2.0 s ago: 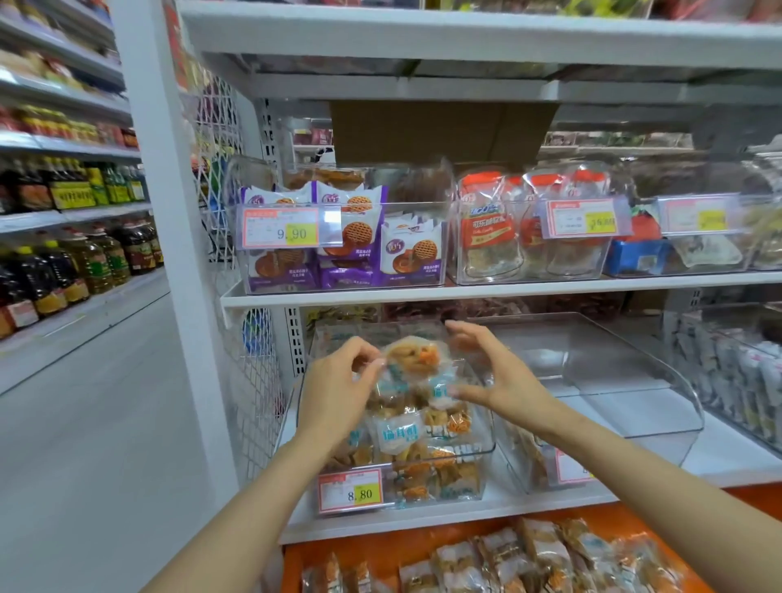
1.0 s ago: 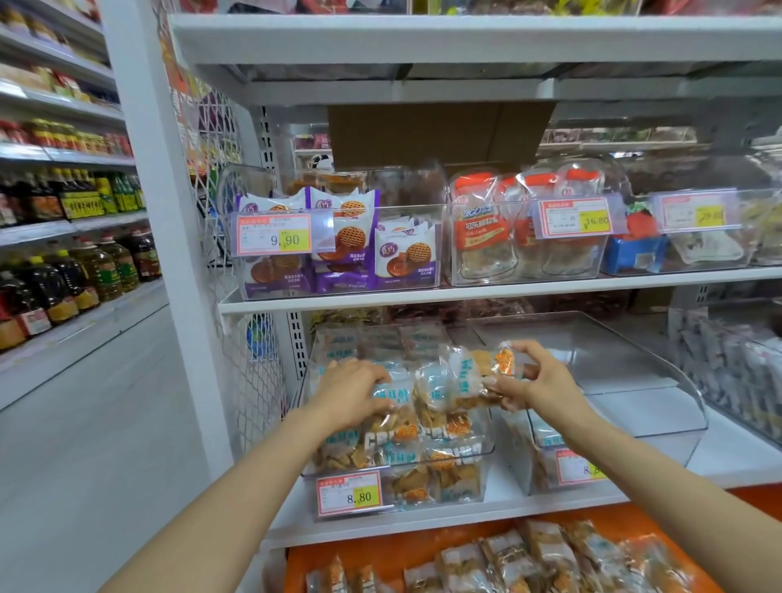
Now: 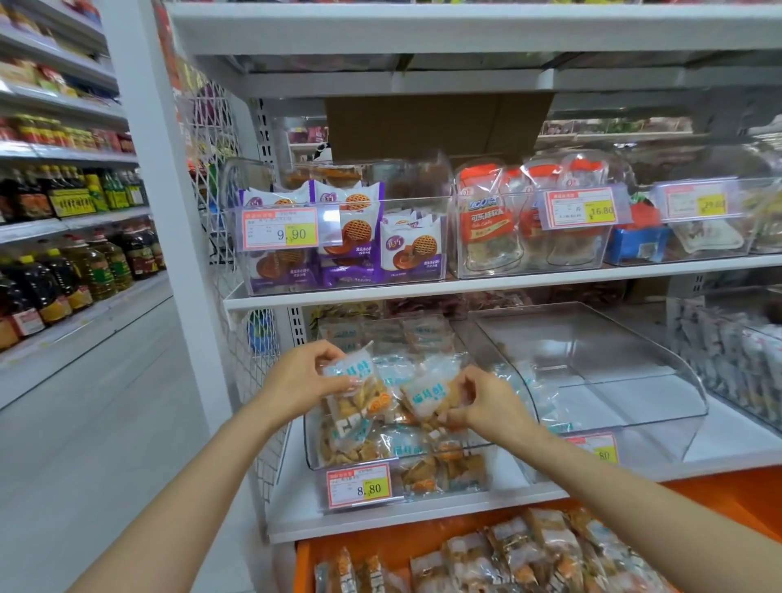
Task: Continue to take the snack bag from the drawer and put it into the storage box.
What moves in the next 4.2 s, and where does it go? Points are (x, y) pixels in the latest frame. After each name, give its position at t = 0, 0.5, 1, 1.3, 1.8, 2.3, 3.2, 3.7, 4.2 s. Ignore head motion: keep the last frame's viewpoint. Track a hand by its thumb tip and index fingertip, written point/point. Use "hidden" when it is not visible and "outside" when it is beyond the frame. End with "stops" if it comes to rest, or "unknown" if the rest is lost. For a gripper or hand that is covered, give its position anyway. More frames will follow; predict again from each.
clear snack bag with teal lettering: (433, 394) (410, 423) (456, 401) (447, 394) (447, 402) (446, 405) (403, 431) stops
clear snack bag with teal lettering: (356, 389) (341, 398) (405, 416) (403, 422) (404, 423) (404, 426) (353, 436) stops
left hand: (354, 380)/(349, 360) (339, 391)/(332, 367) (408, 408)/(400, 377) (406, 408)/(400, 380) (405, 421)/(402, 383) (407, 430)/(404, 390) (351, 420)/(345, 407) (343, 407)/(359, 385) (347, 423)/(358, 383)
right hand: (439, 421)/(457, 398) (422, 435)/(431, 417) (474, 408)/(479, 392) (480, 430)/(452, 388) (468, 437)/(447, 404) (470, 440)/(442, 408) (396, 431)/(388, 395) (390, 452)/(386, 399) (399, 432)/(383, 393)

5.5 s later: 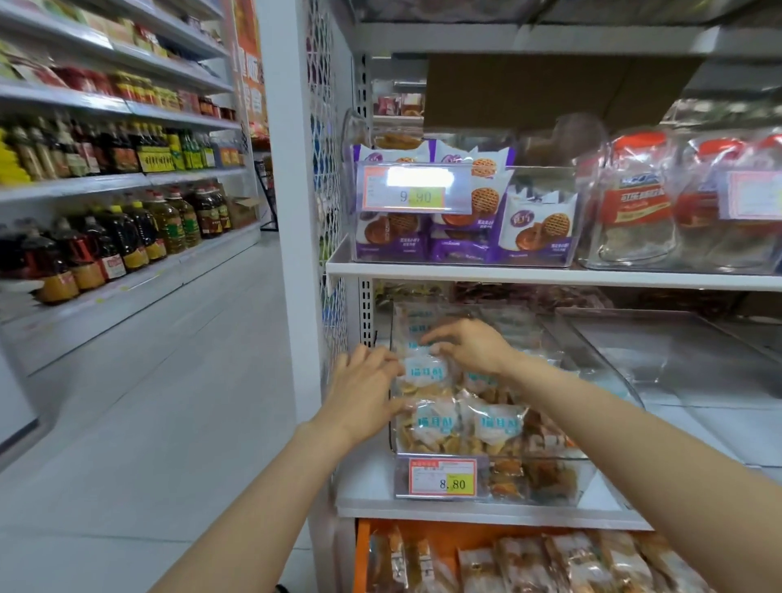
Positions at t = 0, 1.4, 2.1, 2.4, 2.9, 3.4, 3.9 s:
left hand: (419, 394)/(411, 354) (406, 347)/(410, 332) (415, 357)/(395, 322) (414, 360)/(403, 335) (418, 359)/(410, 329) (524, 415)/(529, 393) (534, 491)/(562, 458)
right hand: (430, 345)/(418, 340) (460, 343)/(436, 343) (439, 345)/(437, 343) (433, 342)/(434, 336) (469, 329)/(466, 315) (617, 406)/(603, 389) (662, 437)/(654, 412)

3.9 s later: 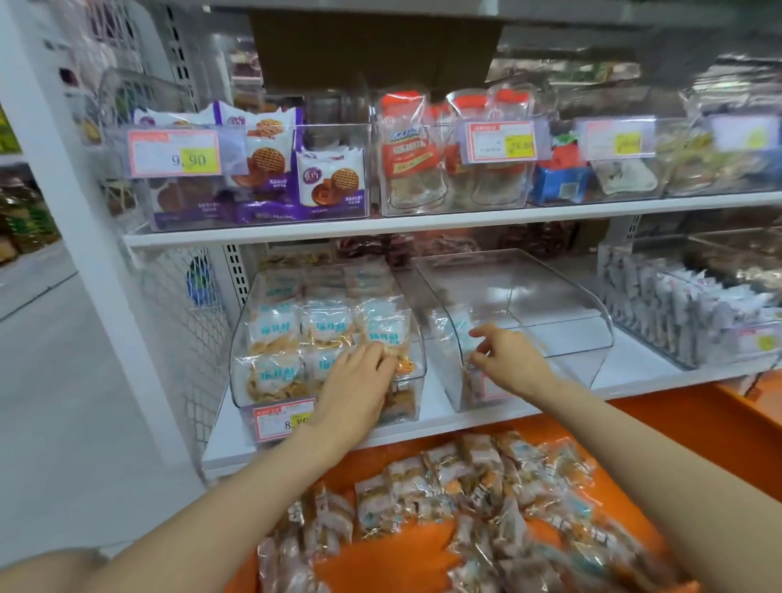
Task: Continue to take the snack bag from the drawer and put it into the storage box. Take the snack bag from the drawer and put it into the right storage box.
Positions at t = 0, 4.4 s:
left hand: (370, 414)/(388, 382) (392, 520)/(398, 495)
right hand: (468, 351)/(468, 333) (470, 463)/(476, 463)

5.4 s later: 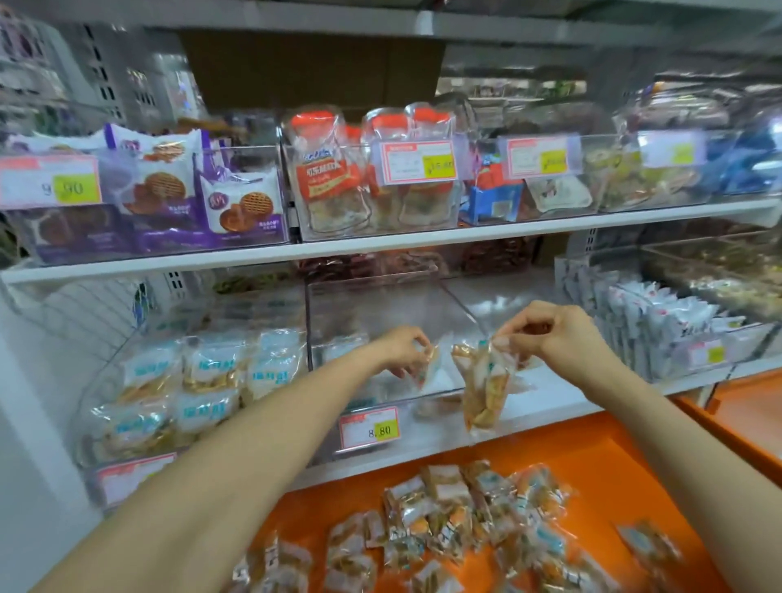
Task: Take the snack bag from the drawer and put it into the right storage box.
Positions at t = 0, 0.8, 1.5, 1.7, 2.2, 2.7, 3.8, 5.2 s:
clear snack bag with orange corner: (486, 386) (373, 360) (329, 335) (340, 335) (373, 310) (368, 326) (344, 321) (344, 321)
clear snack bag with orange corner: (435, 368) hidden hidden (381, 368) (381, 368) (381, 368) (375, 367) (339, 318)
left hand: (423, 360)/(427, 359) (356, 366)/(361, 356) (367, 337)/(365, 336) (362, 353)/(362, 347) (332, 418)/(355, 379) (339, 397)/(354, 384) (337, 409)/(355, 390) (337, 390)/(340, 383)
right hand: (498, 342)/(500, 343) (426, 338)/(424, 336) (395, 360)/(385, 344) (403, 345)/(398, 341) (402, 309)/(400, 303) (375, 316)/(390, 321) (413, 381)/(409, 373) (395, 303)/(400, 289)

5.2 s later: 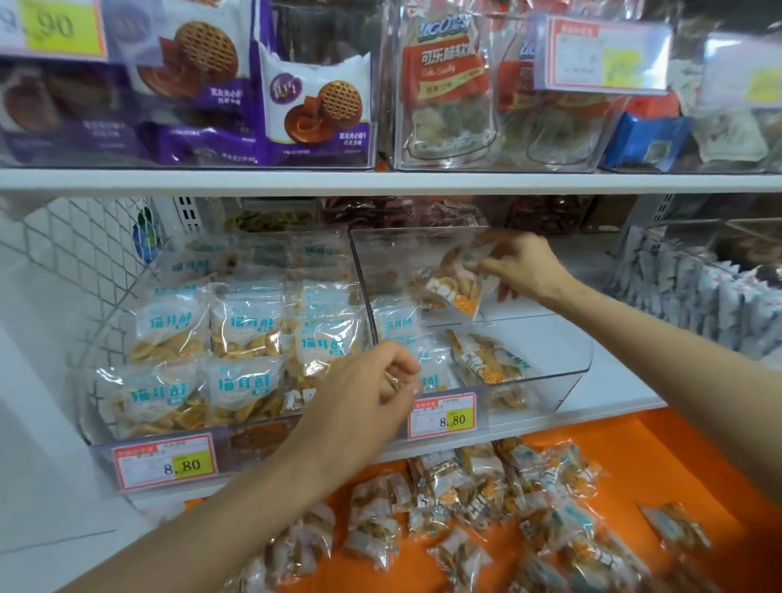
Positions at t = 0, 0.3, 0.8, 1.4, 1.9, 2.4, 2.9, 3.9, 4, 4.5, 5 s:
clear snack bag with orange corner: (450, 285) (468, 374) (478, 395) (441, 292) (427, 290) (433, 300) stops
clear bag of golden snacks: (477, 357) (477, 357) (477, 357) (477, 357) (477, 357) (477, 357) (465, 292) (519, 282) (503, 276) (464, 295) (466, 295)
left hand: (422, 375)/(426, 366) (461, 371)/(444, 350) (446, 398)/(442, 372) (430, 405)/(441, 375) (423, 387)/(434, 377) (421, 391)/(431, 382) (440, 364)/(442, 372) (444, 375)/(441, 355) (438, 380)/(443, 370) (433, 381)/(443, 377) (440, 385)/(444, 381)
right hand: (468, 263)/(473, 247) (509, 350)/(501, 333) (497, 367)/(474, 353) (445, 298)/(454, 291) (419, 300)/(435, 291) (478, 349)/(464, 317) (480, 293)/(485, 277) (526, 294)/(533, 277) (503, 274)/(517, 270) (470, 283)/(472, 277) (470, 302)/(477, 307)

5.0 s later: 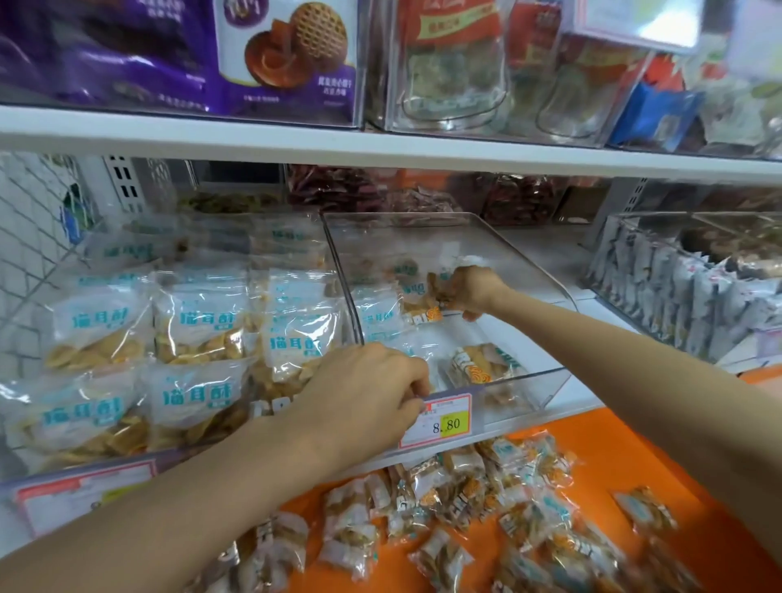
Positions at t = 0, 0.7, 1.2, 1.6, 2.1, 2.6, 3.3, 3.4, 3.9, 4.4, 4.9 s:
clear snack bag with orange corner: (415, 297) (415, 297) (422, 298) (413, 284) (474, 277) (474, 277) (474, 277) (474, 277) hidden hidden hidden
clear bag of golden snacks: (448, 286) (441, 276) (442, 267) (442, 267) (442, 267) hidden hidden hidden hidden hidden hidden
clear snack bag with teal and orange print: (484, 364) (484, 364) (484, 364) (484, 364) (484, 364) (497, 322) (469, 291) (448, 304) (419, 303) (419, 300) (453, 285)
left hand: (433, 387)/(436, 382) (437, 388)/(439, 382) (429, 391)/(445, 375) (437, 388)/(446, 374) (487, 342)/(486, 325) (491, 334)/(491, 312) (445, 340)/(436, 321) (419, 365)/(408, 353) (395, 374)/(383, 368) (378, 396)/(382, 379) (473, 341)/(465, 327)
right hand: (452, 293)/(459, 299) (438, 298)/(445, 253) (417, 326)/(420, 282) (414, 311)/(412, 272) (497, 308)/(495, 299) (524, 311)/(522, 289) (484, 274)/(482, 272) (466, 288)/(460, 285) (404, 301)/(417, 300) (400, 274)/(413, 296) (501, 295)/(500, 286)

